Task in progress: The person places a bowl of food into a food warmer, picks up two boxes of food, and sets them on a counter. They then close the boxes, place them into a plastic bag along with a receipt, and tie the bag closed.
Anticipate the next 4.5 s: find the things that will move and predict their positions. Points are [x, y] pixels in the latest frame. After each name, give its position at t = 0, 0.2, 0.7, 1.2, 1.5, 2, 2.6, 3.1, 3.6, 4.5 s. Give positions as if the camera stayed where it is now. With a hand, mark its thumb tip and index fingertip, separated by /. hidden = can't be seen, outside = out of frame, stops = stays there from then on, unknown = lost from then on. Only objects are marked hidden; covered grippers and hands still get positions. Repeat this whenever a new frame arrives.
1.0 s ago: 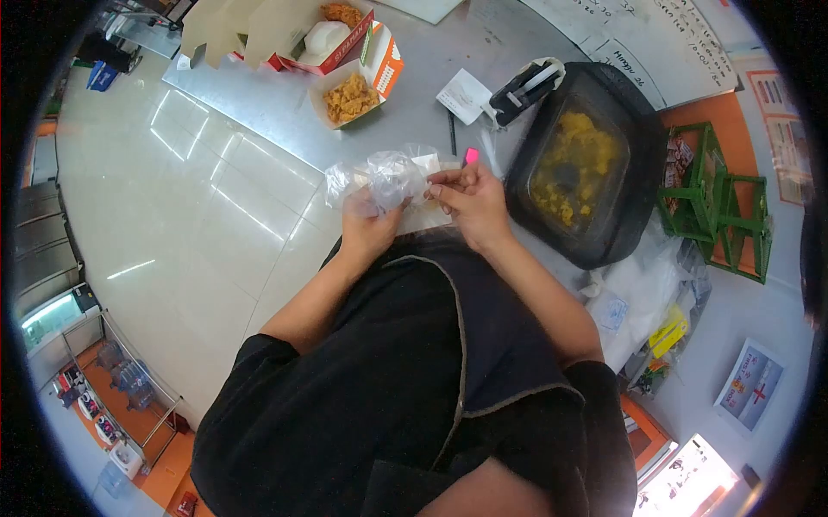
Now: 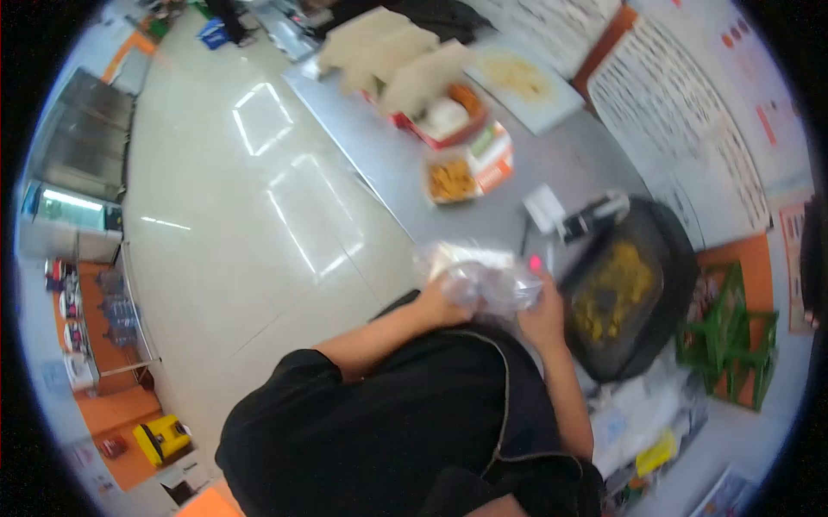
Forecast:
clear plastic bag with food box: [479, 277] [473, 284] [509, 299] [531, 304] [531, 304] [531, 304] [499, 307] [492, 310] stops
white paper receipt: [543, 207] [543, 207] [543, 207] [542, 199] [542, 270] [535, 276] [536, 320] [524, 312] [520, 294] [518, 285]
left hand: [477, 301]/[485, 281] [486, 303]/[495, 286] [471, 326]/[508, 289] [449, 240]/[462, 203] [524, 247]/[539, 218] [530, 249]/[543, 242] [492, 302]/[488, 276] [500, 300]/[489, 284] [496, 287]/[492, 281] [493, 287]/[489, 282]
right hand: [518, 291]/[526, 278] [512, 295]/[515, 285] [527, 243]/[532, 235] [551, 217]/[552, 216] [558, 271]/[572, 253] [537, 288]/[548, 279] [538, 300]/[540, 294] [509, 290]/[511, 285] [506, 292]/[509, 280] [507, 285]/[508, 270]

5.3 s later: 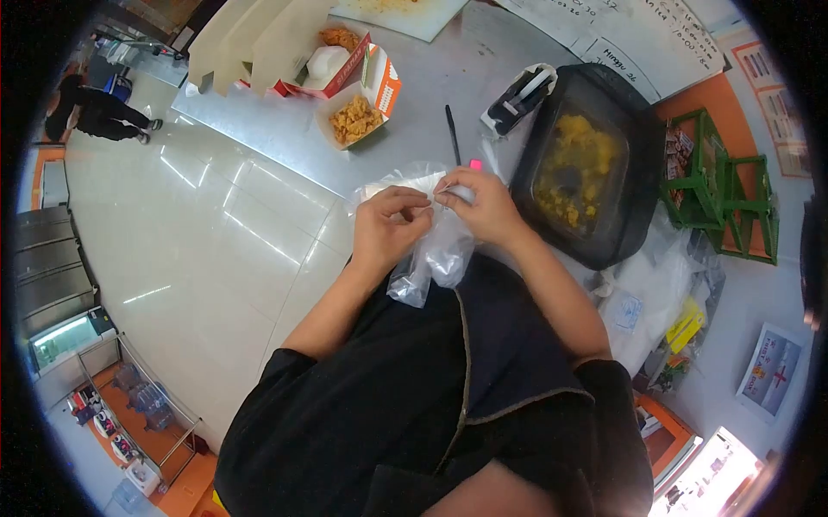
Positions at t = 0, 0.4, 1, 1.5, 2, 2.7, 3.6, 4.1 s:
left hand: [427, 211]/[424, 200] [431, 218]/[431, 208] [430, 214]/[426, 195] [426, 206]/[419, 173] [427, 205]/[419, 173] [424, 205]/[420, 194] [431, 207]/[425, 203] [431, 208]/[423, 204]
right hand: [440, 198]/[443, 192] [440, 197]/[443, 191] [442, 197]/[442, 189] [440, 197]/[442, 189] [440, 198]/[443, 190] [438, 197]/[440, 190] [441, 201]/[442, 179] [443, 204]/[442, 174]

